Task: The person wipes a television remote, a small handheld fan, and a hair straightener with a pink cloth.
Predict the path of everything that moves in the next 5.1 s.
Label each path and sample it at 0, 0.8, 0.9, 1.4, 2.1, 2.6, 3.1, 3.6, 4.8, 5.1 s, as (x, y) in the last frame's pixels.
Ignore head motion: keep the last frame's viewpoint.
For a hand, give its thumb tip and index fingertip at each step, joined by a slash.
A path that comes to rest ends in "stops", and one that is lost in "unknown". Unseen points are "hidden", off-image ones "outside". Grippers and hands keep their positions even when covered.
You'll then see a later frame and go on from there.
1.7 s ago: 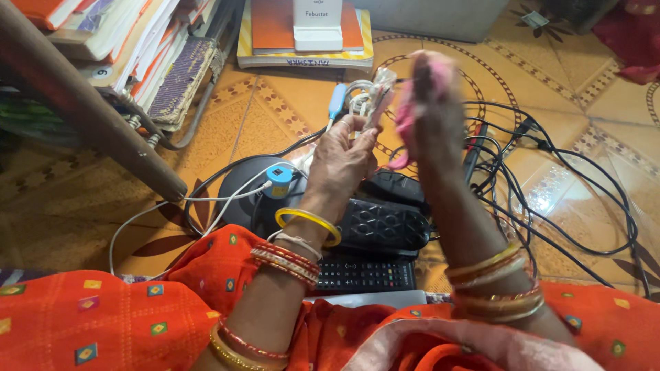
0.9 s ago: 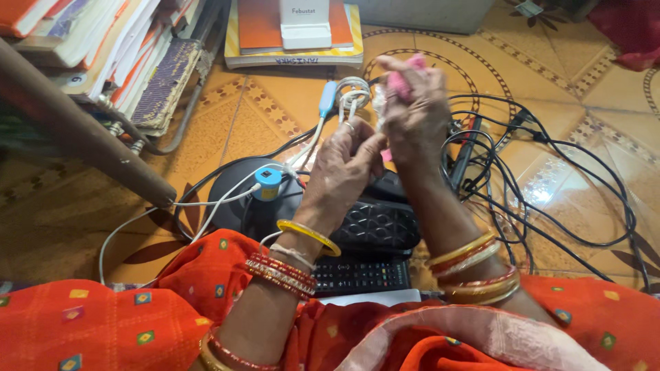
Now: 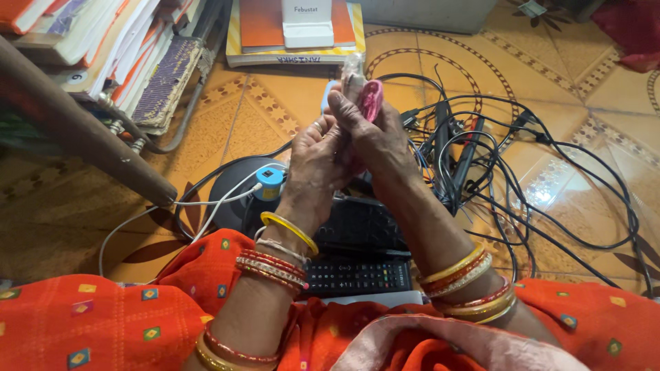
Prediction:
pink cloth: (371, 100) (449, 98) (443, 96) (351, 114) (345, 127) (547, 59) (359, 110) (415, 104) (418, 68) (391, 102)
white taped gadget with thin wires: (354, 82) (457, 40) (446, 40) (291, 72) (320, 82) (437, 8) (317, 83) (212, 36) (289, 55) (205, 39)
left hand: (343, 119)/(351, 128) (383, 154)/(382, 170) (383, 146)/(384, 159) (326, 88)/(349, 88) outside outside (340, 116)/(339, 104) (251, 62)/(275, 57) (310, 98)/(314, 103) (235, 64)/(245, 65)
right hand: (342, 99)/(337, 104) (434, 64)/(427, 66) (421, 66)/(417, 63) (317, 120)/(316, 92) (298, 151)/(303, 134) (508, 47)/(521, 44) (351, 100)/(355, 85) (401, 111)/(402, 90) (377, 105)/(398, 87) (368, 116)/(367, 98)

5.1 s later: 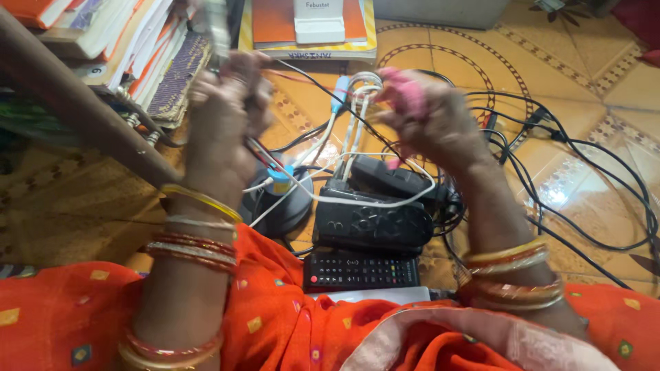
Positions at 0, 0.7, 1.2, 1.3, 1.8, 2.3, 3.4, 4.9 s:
pink cloth: (403, 95) (403, 100) (436, 83) (475, 80) (453, 72) (420, 106) (575, 45) (358, 122)
white taped gadget with thin wires: (219, 33) (228, 40) (278, 41) (280, 41) (268, 39) (187, 24) (252, 57) (249, 185)
left hand: (248, 57)/(258, 58) (265, 55)/(270, 61) (312, 73)/(314, 73) (313, 76)/(315, 77) (307, 63)/(310, 67) (222, 11)/(205, 31) (278, 90)/(283, 91) (343, 110)/(350, 110)
right hand: (380, 109)/(379, 91) (382, 118)/(383, 109) (421, 105)/(425, 70) (454, 97)/(456, 83) (416, 77)/(422, 40) (405, 125)/(400, 117) (530, 49)/(526, 47) (358, 116)/(348, 86)

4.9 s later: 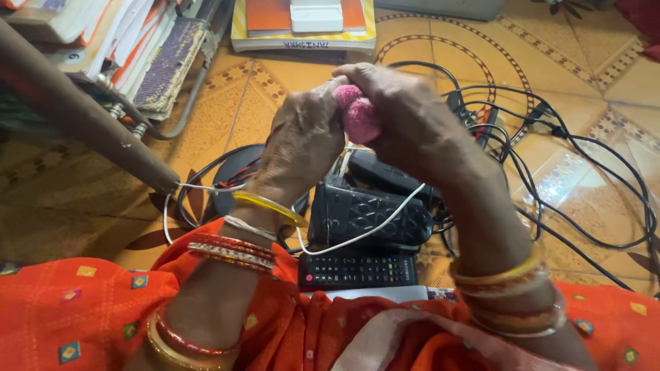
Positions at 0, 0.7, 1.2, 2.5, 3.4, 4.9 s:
pink cloth: (357, 113) (377, 105) (360, 105) (396, 106) (496, 134) (567, 178)
white taped gadget with thin wires: (242, 177) (309, 139) (326, 147) (284, 133) (272, 128) (275, 133)
left hand: (342, 100)/(349, 101) (309, 76)/(311, 91) (345, 101)/(336, 103) (278, 85)/(275, 92) (248, 98)/(244, 81) (467, 124)/(445, 130)
right hand: (357, 107)/(348, 74) (373, 115)/(367, 106) (368, 106)/(365, 105) (407, 124)/(402, 100) (488, 132)/(485, 129) (519, 153)/(529, 149)

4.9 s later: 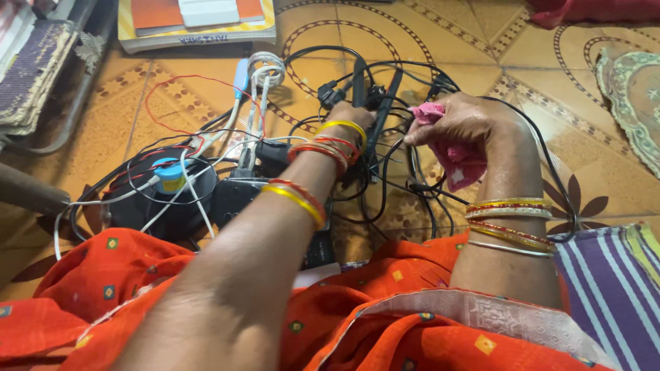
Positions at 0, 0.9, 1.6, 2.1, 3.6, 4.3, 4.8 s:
pink cloth: (454, 153) (339, 77) (460, 55) (293, 119) (154, 91) (177, 11) (175, 69)
black hair straightener: (371, 108) (157, 83) outside (114, 110) (119, 160) (102, 128) (133, 143)
left hand: (376, 113)/(359, 120) (212, 78)/(194, 43) (195, 128)/(212, 95) (150, 113)/(238, 118) (178, 132)/(213, 157) (175, 112)/(200, 134) (188, 115)/(222, 142)
right hand: (411, 135)/(421, 130) (299, 12)/(309, 12) outside (264, 36)/(244, 49) (132, 99)/(121, 74) (161, 9)/(161, 13) (162, 75)/(133, 41)

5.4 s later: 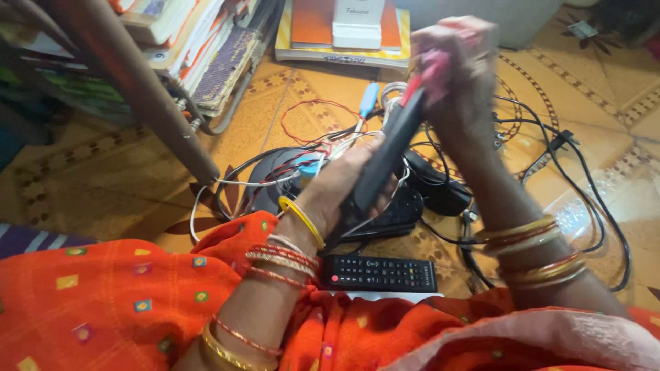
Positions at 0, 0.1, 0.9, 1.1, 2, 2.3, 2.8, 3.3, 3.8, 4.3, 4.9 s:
pink cloth: (434, 70) (476, 60) (329, 151) (314, 173) (481, 62) (348, 137) (439, 77) (422, 87) (464, 77) (376, 120) (362, 134)
black hair straightener: (394, 139) (415, 136) (348, 96) (313, 98) (416, 129) (370, 80) (395, 135) (384, 137) (403, 136) (343, 128) (350, 83)
left hand: (376, 138)/(385, 162) (386, 144)/(396, 165) (322, 125)/(343, 131) (306, 130)/(328, 130) (384, 142)/(393, 168) (326, 131)/(350, 134) (381, 130)/(385, 152) (369, 128)/(383, 149) (382, 135)/(390, 161) (340, 118)/(365, 129) (325, 129)/(350, 120)
right hand: (436, 55)/(426, 31) (465, 49)/(453, 25) (322, 148)/(313, 116) (302, 183)/(286, 147) (469, 62)/(465, 19) (338, 143)/(329, 113) (427, 78)/(428, 59) (410, 86)/(408, 66) (443, 73)/(443, 37) (367, 119)/(356, 81) (344, 145)/(333, 112)

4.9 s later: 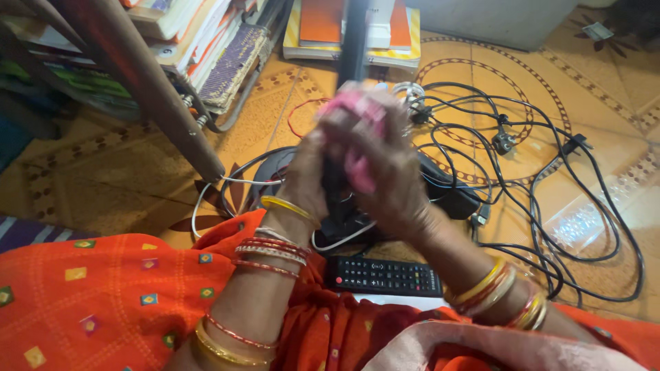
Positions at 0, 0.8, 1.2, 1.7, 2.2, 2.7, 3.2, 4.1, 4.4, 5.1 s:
pink cloth: (359, 134) (410, 96) (398, 102) (329, 150) (384, 114) (495, 66) (473, 76) (354, 135) (429, 95) (467, 77)
black hair straightener: (350, 82) (368, 135) (366, 152) (361, 84) (354, 163) (418, 136) (414, 139) (356, 76) (381, 107) (410, 109)
left hand: (323, 129)/(350, 120) (357, 125)/(374, 148) (370, 115)/(386, 144) (332, 125)/(354, 131) (363, 120)/(384, 136) (384, 146)/(395, 167) (387, 141)/(401, 153) (323, 132)/(353, 126) (366, 131)/(383, 141) (364, 138)/(381, 158)
right hand: (341, 145)/(330, 112) (375, 96)/(382, 63) (384, 108)/(381, 81) (317, 169)/(310, 134) (362, 121)/(362, 90) (480, 65)/(476, 42) (468, 64)/(466, 39) (344, 145)/(354, 110) (406, 93)/(416, 75) (450, 78)/(452, 59)

